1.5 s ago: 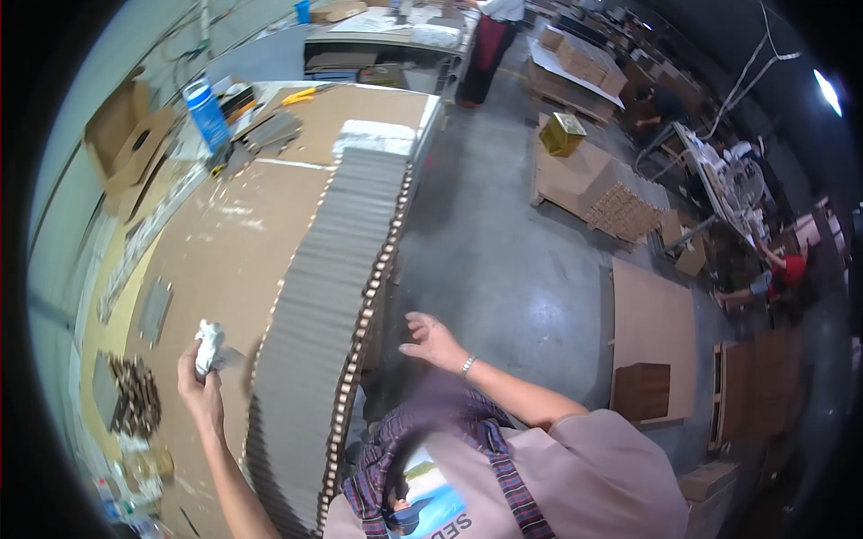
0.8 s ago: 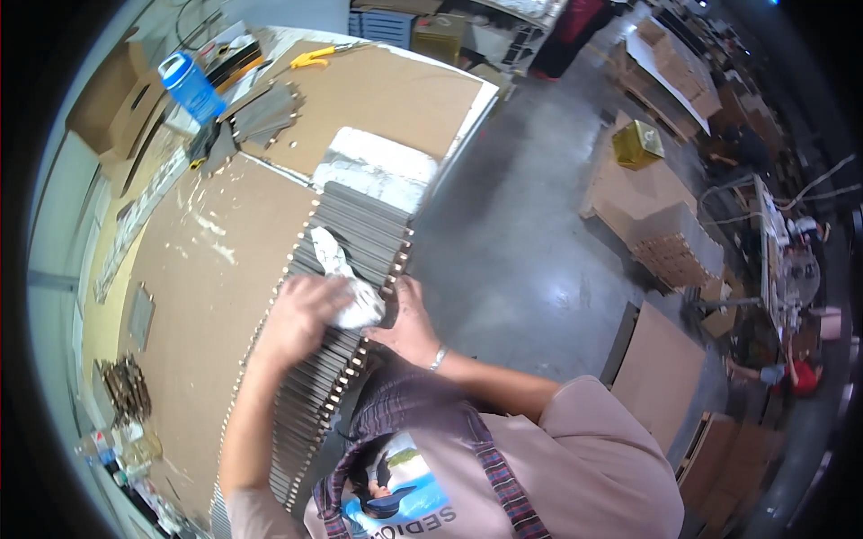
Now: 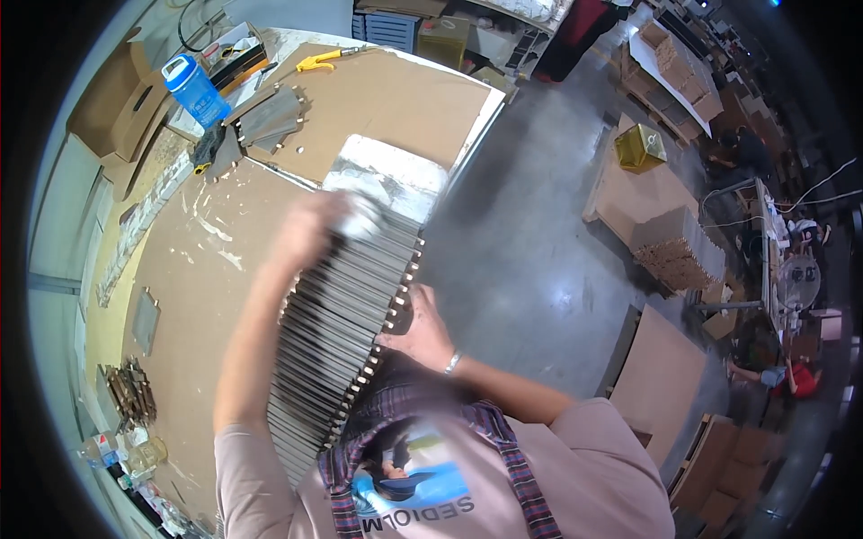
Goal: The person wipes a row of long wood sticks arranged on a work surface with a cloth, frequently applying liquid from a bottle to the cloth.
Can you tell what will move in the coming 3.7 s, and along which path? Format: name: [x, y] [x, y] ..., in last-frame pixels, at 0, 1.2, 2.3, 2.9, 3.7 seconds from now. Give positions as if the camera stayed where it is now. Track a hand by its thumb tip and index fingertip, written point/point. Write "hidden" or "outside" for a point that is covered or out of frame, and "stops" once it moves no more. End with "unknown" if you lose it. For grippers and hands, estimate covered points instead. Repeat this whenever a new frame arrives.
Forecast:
white wiping cloth: [356, 216] [332, 215] [266, 249] [349, 337] [241, 301]
left hand: [322, 224]/[344, 205] [317, 252]/[339, 228] [281, 260]/[285, 250] [298, 336]/[297, 317] [252, 304]/[251, 277]
right hand: [379, 336]/[406, 280] [393, 288]/[424, 230] [402, 287]/[426, 234] [394, 338]/[429, 263] [384, 344]/[412, 275]

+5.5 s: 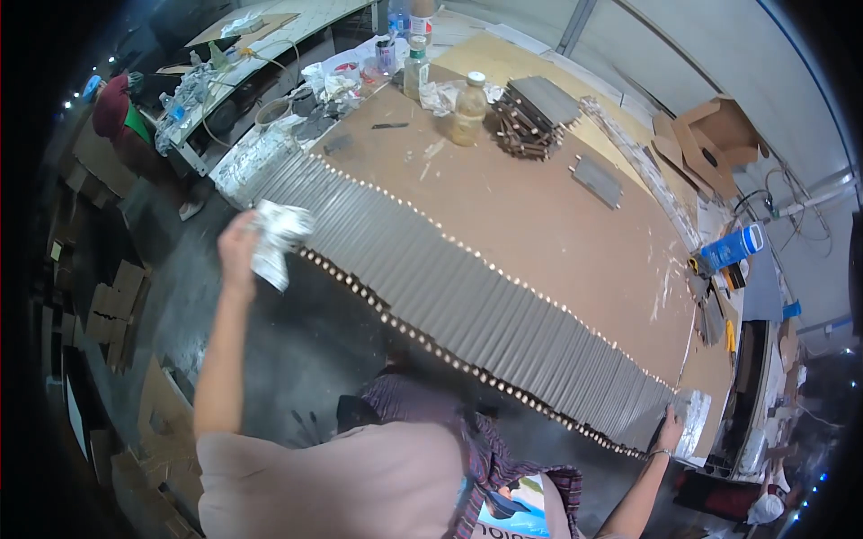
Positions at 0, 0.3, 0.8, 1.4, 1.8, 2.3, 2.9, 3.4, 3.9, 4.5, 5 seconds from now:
white wiping cloth: [278, 237] [239, 201] [286, 195] [260, 207] [235, 199] [299, 173] [361, 163] [322, 210] [347, 186] [319, 233] [367, 152]
left hand: [275, 243]/[278, 224] [225, 189]/[228, 178] [282, 207]/[288, 187] [248, 201]/[251, 184] [225, 184]/[228, 168] [273, 160]/[285, 146] [318, 168]/[321, 171] [299, 190]/[301, 198] [308, 173]/[315, 182] [299, 189]/[300, 200] [327, 149]/[332, 156]
right hand: [670, 404]/[672, 412] [664, 402]/[671, 413] [667, 401]/[672, 415] [665, 402]/[668, 416] [609, 338]/[632, 326] [251, 228]/[252, 214] [249, 224]/[253, 225] [247, 229]/[253, 224] [248, 231]/[254, 226] [250, 234]/[255, 226] [248, 230]/[252, 220]

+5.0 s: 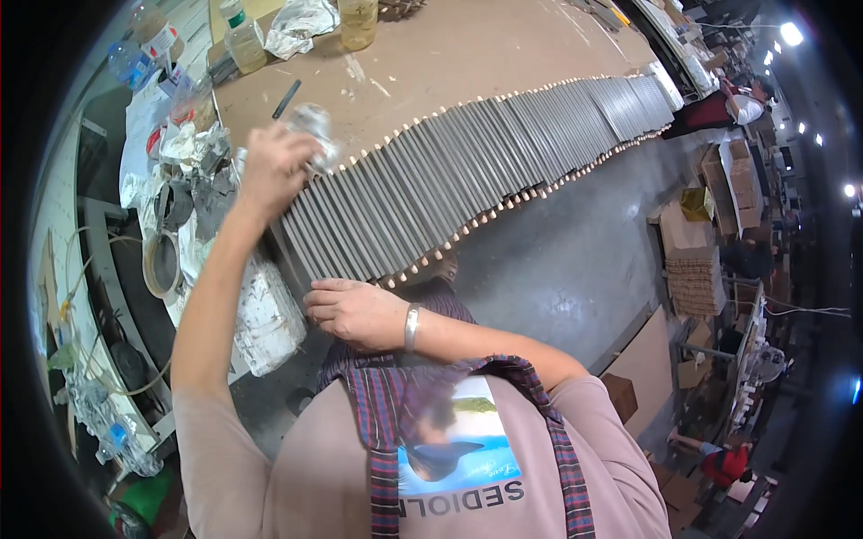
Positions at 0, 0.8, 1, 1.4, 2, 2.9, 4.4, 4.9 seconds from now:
white wiping cloth: [310, 135] [303, 127] [349, 227] [321, 119] [327, 129] stops
row of gray wood pieces with dowel ends: [479, 162] [479, 162] [479, 162] [479, 162] [479, 162] [479, 162] [487, 168] [501, 170]
stained white wrapped block: [267, 313] [267, 313] [267, 313] [267, 313] [255, 294] [276, 286] [294, 200] [294, 200]
left hand: [301, 166]/[320, 162] [286, 152]/[303, 136] [321, 228]/[342, 225] [275, 140]/[272, 104] [240, 283]/[228, 265] [248, 272]/[228, 240] [274, 303]/[245, 318] [249, 296]/[216, 313]
right hand: [343, 335]/[328, 326] [345, 326]/[328, 315] [344, 326]/[328, 316] [343, 326]/[326, 316] [345, 333]/[336, 327] [514, 227]/[510, 214] [644, 93]/[629, 100] [643, 105]/[630, 111]

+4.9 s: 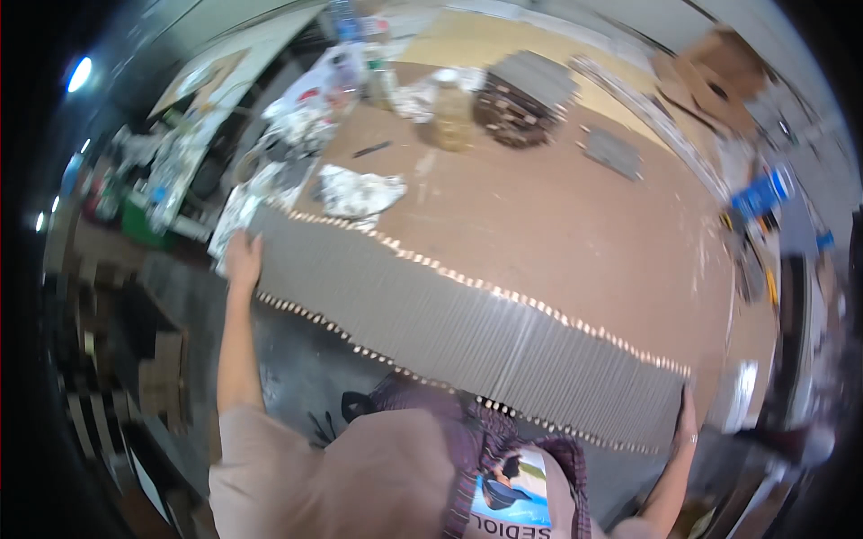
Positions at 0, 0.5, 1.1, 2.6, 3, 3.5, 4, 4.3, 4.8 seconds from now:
row of gray wood pieces with dowel ends: [456, 330] [505, 330] [493, 317] [465, 320] [459, 326] [469, 337] [443, 311] stops
white wrapped block: [736, 395] [736, 395] [730, 383] [696, 372] [682, 394] [676, 391] [682, 388] [692, 401] [692, 401]
left hand: [251, 243]/[233, 232] [525, 319]/[555, 299] [654, 431]/[662, 410] [652, 427]/[671, 415] [651, 431]/[679, 416] [647, 437]/[672, 416] [607, 423]/[619, 394] [390, 366]/[379, 354] [362, 369]/[370, 372]
right hand: [687, 384]/[675, 380] [683, 369]/[664, 373] [744, 371]/[743, 377] [704, 331]/[711, 315] [692, 351]/[692, 344] [686, 346]/[689, 341] [695, 346]/[696, 344] [691, 314]/[692, 289] [381, 238]/[379, 228]

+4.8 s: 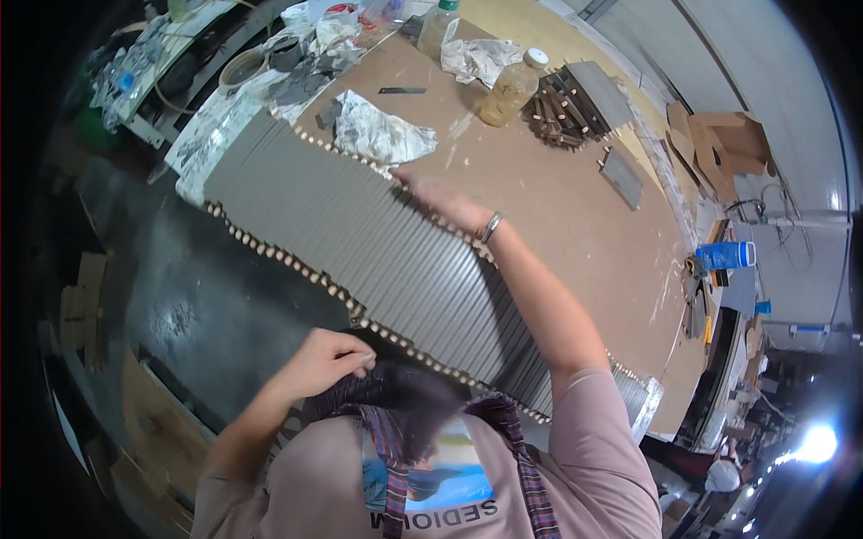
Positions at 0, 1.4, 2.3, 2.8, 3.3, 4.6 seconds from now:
white wiping cloth: [380, 133] [409, 185] [490, 215] [495, 215] [552, 223] [497, 220]
left hand: [356, 340]/[364, 344] [364, 199]/[391, 194] [458, 189]/[491, 161] [449, 171]/[459, 178] [506, 227]/[517, 199] [424, 168]/[438, 160]
right hand: [412, 189]/[400, 175] [409, 276]/[446, 222] [459, 234]/[490, 210] [545, 264]/[546, 257] [589, 229]/[581, 227] [544, 254]/[546, 244]

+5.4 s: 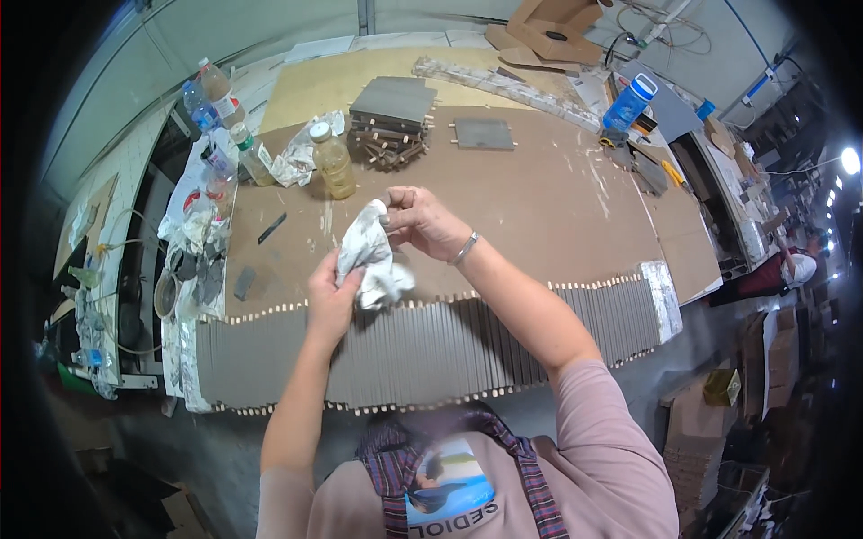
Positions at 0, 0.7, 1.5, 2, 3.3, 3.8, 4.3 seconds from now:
white wiping cloth: [371, 256] [320, 273] [423, 259] [447, 265] [585, 271] [631, 297] [607, 249]
white-capped bottle of yellow liquid: [332, 162] [343, 168] [493, 246] [528, 249] [594, 215] stops
left hand: [362, 271]/[356, 245] [301, 262]/[307, 247] [410, 238]/[425, 225] [437, 242]/[452, 232] [609, 293]/[624, 288] [625, 323]/[639, 326] [592, 266]/[604, 264]
right hand: [381, 223]/[374, 215] [343, 182]/[358, 148] [484, 252]/[486, 221] [518, 254]/[517, 233] [656, 309]/[660, 293] [650, 319]/[654, 307] [646, 312]/[648, 297]

